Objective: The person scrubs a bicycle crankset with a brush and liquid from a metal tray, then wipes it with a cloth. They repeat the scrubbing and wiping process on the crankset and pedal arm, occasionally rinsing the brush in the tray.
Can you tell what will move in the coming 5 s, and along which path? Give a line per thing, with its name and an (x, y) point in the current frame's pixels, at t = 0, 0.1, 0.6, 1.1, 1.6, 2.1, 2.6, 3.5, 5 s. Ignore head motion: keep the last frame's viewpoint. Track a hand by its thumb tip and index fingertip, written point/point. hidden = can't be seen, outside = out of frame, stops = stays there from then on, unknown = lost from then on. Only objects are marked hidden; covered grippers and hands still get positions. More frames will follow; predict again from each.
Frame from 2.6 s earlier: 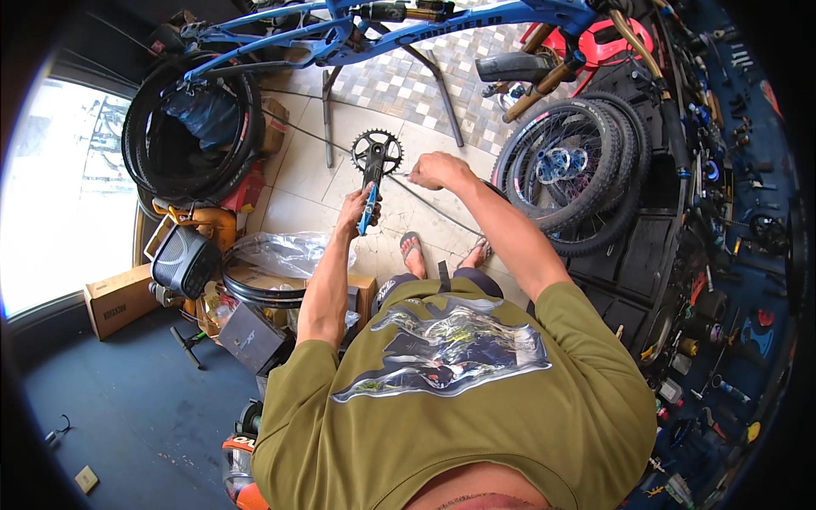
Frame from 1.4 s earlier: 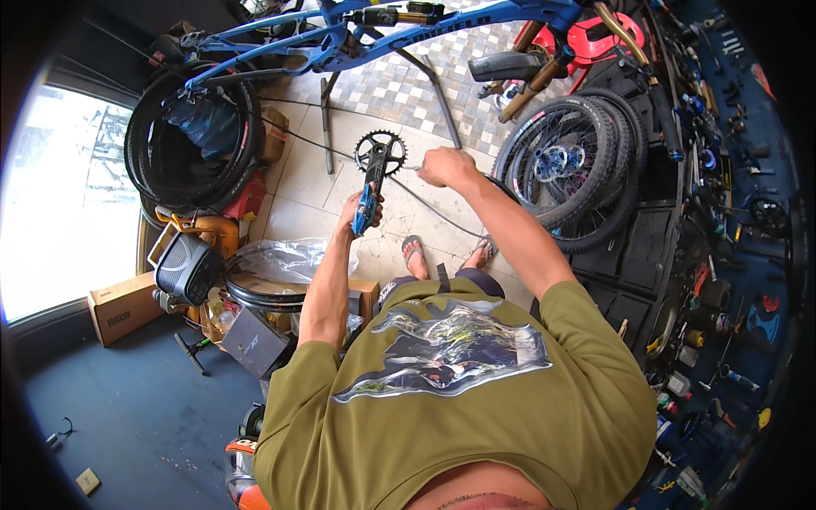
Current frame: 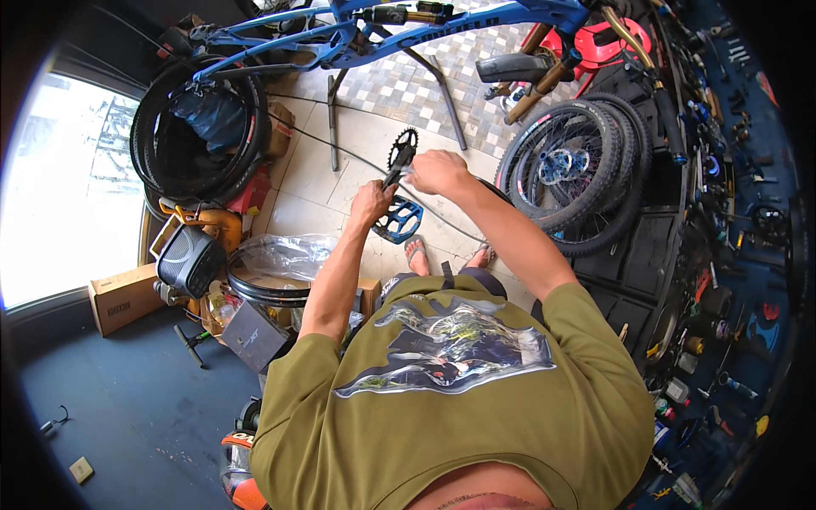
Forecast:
black crank arm with chainring and blue pedal: (399, 163) (398, 163) (391, 164) (376, 159) (378, 161) (384, 180) (384, 181) (378, 179) (386, 172)
metal air blow gun on hose: (409, 172) (407, 169) (406, 153) (426, 164) (405, 178) (400, 166) (391, 167) (392, 163) (401, 152)
left hand: (395, 185)/(384, 194) (395, 186)/(384, 193) (390, 188)/(376, 195) (388, 187)/(368, 195) (392, 189)/(380, 194) (395, 204)/(387, 212) (395, 206)/(386, 214) (389, 203)/(380, 213) (394, 203)/(381, 208)
right hand: (411, 181)/(423, 176) (413, 176)/(422, 172) (406, 163)/(418, 160) (429, 169)/(437, 163) (409, 176)/(417, 177) (412, 172)/(414, 169) (402, 173)/(407, 170) (397, 169)/(404, 167) (416, 150)/(416, 149)

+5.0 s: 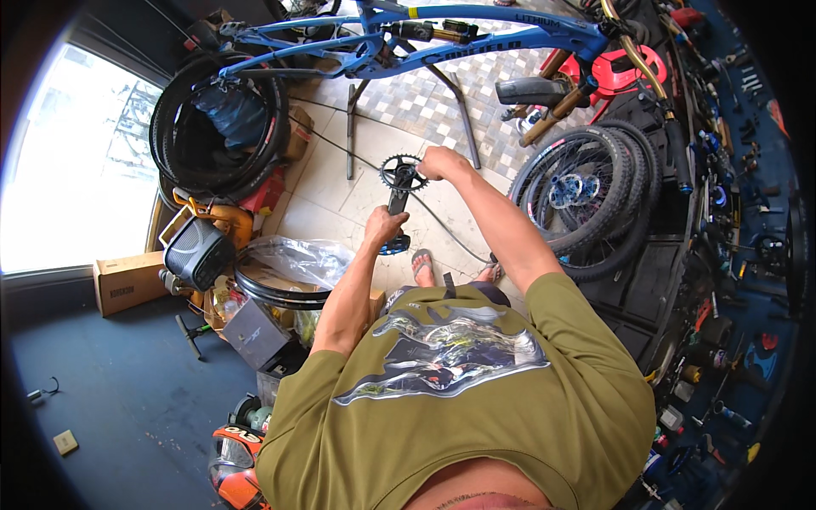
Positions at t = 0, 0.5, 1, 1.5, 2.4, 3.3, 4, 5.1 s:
metal air blow gun on hose: (418, 166) (437, 168) (434, 181) (444, 160) (433, 167) (404, 158) (441, 178) (416, 170)
right hand: (433, 165)/(433, 164) (443, 171)/(450, 170) (444, 186)/(451, 186) (447, 162)/(458, 162) (442, 174)/(448, 172) (408, 162)/(418, 158) (445, 183)/(456, 182) (424, 177)/(427, 175)

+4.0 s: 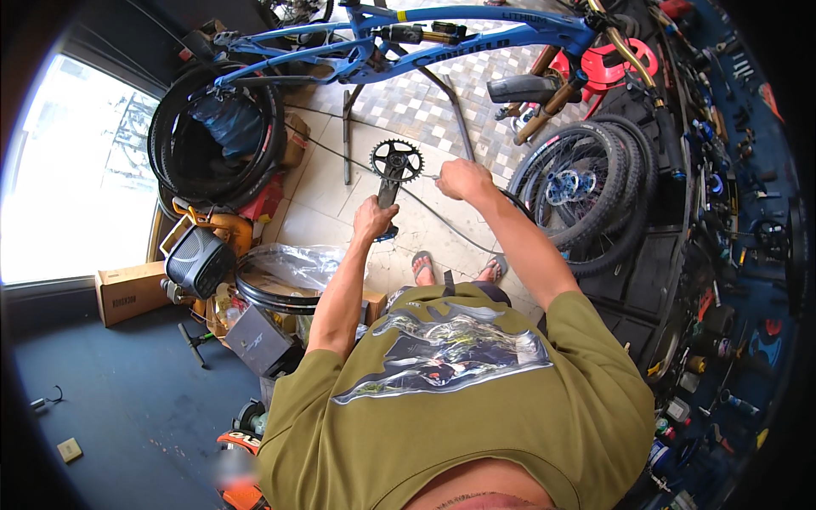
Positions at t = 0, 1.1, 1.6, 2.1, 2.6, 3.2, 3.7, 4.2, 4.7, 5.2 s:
black crank arm with chainring and blue pedal: (394, 173) (383, 193) (401, 192) (408, 192) (398, 164) (508, 154) (626, 232) (696, 299) (720, 292) (736, 242)
metal air blow gun on hose: (435, 178) (409, 172) (426, 166) (423, 161) (502, 180) (552, 289) (572, 334) (593, 358) (639, 327) (656, 295)
left hand: (396, 207)/(381, 209) (390, 220)/(378, 227) (402, 222)/(389, 225) (407, 226)/(391, 224) (401, 202)/(390, 206) (472, 208)/(452, 199) (548, 249)/(541, 229) (624, 279)/(628, 263) (655, 287)/(649, 280) (687, 224)/(683, 205)
right hand: (439, 183)/(450, 181) (419, 178)/(421, 176) (436, 168)/(437, 168) (432, 163)/(434, 161) (496, 185)/(500, 183) (544, 293)/(550, 290) (554, 338)/(566, 332) (575, 360)/(580, 351) (615, 321)/(621, 315) (637, 279)/(634, 278)

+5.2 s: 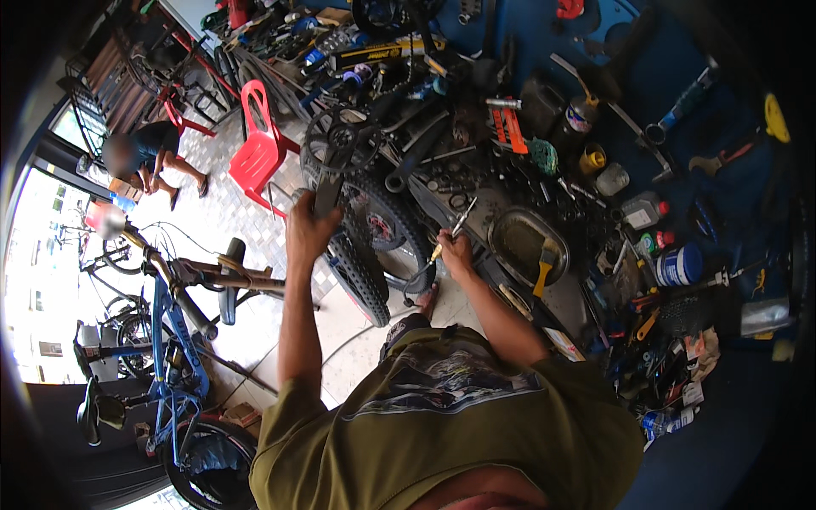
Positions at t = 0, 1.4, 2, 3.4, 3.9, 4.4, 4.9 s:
black crank arm with chainring and blue pedal: (337, 156) (395, 16) (393, 9) stops
black crank arm with silver spindle and blue pedal: hidden (460, 95) (462, 94) (466, 126) (490, 123) (524, 221) (512, 248)
left hand: (338, 209)/(322, 199) (382, 77)/(375, 52) (444, 109)/(449, 93) (439, 115)/(451, 104) (459, 147)/(462, 119) (491, 261)/(491, 225) (473, 282)/(468, 266)
right hand: (439, 235)/(439, 235) (444, 243)/(445, 240) (449, 235)/(453, 239) (465, 294)/(466, 286) (505, 291)/(499, 280) (511, 230)/(497, 230) (522, 272)/(521, 269)

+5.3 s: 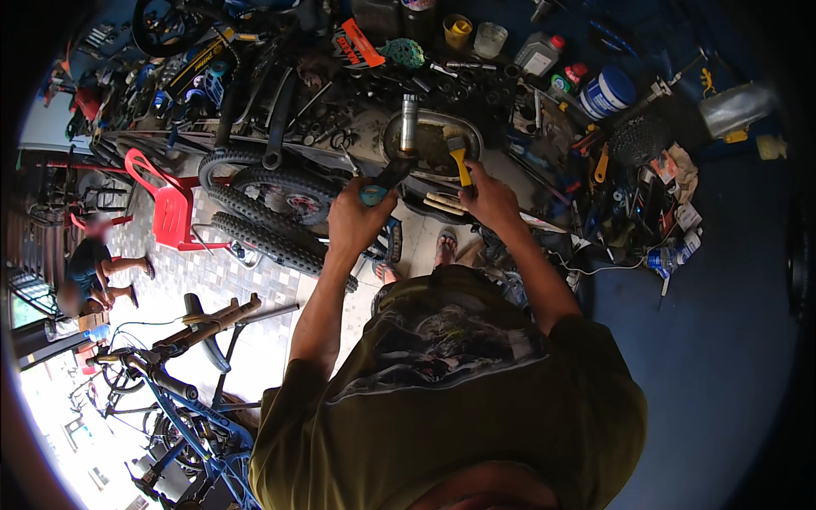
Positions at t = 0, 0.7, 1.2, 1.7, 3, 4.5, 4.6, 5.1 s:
yellow-handled brush: (460, 159) (462, 136) (442, 169) (464, 170) (459, 167) (465, 127) (435, 147) (436, 143)
left hand: (392, 192)/(369, 184) (412, 183)/(385, 182) (421, 185)/(392, 184) (412, 187)/(385, 183) (394, 191)/(373, 178) (393, 191)/(375, 176) (393, 190)/(375, 176) (398, 192)/(382, 176)
right hand: (460, 192)/(469, 162) (440, 135)/(448, 135) (435, 164)/(438, 162) (456, 166)/(460, 162) (443, 162)/(447, 162) (436, 133)/(445, 129) (427, 140)/(438, 138) (428, 134)/(440, 135)

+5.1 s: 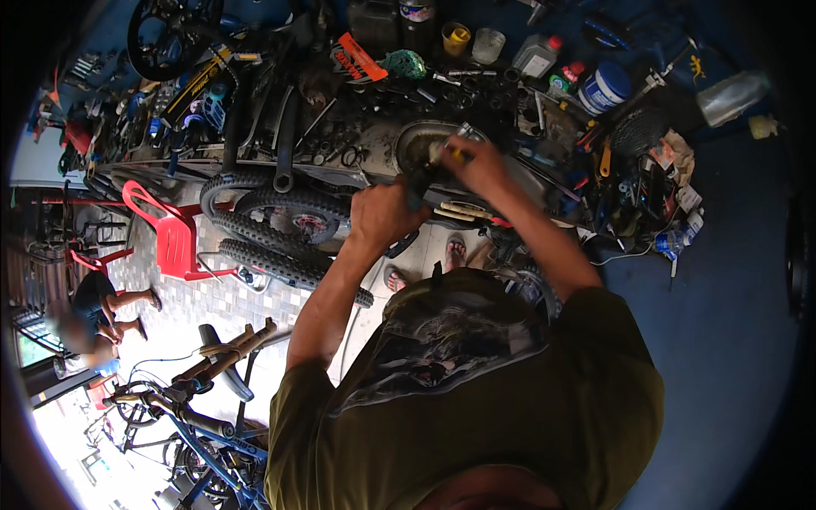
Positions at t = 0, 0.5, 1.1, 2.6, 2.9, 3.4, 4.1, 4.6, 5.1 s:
black crank arm with silver spindle and blue pedal: (423, 173) (422, 170) (417, 163) (413, 159) stops
yellow-handled brush: (450, 153) (488, 163) (456, 171) (477, 173) (433, 135) (442, 120) (458, 115) (476, 128) (474, 138)
left hand: (418, 205)/(401, 190) (408, 208)/(388, 194) (426, 214)/(409, 195) (399, 209)/(398, 186) (397, 208)/(395, 187) (390, 212)/(391, 189) (368, 207)/(372, 169) (375, 207)/(372, 173) (368, 192)/(367, 182)
right hand: (442, 145)/(453, 145) (471, 164)/(475, 162) (441, 172)/(447, 164) (460, 173)/(469, 166) (419, 142)/(426, 134) (426, 131)/(440, 129) (438, 122)/(448, 127) (458, 125)/(463, 137) (459, 125)/(463, 140)

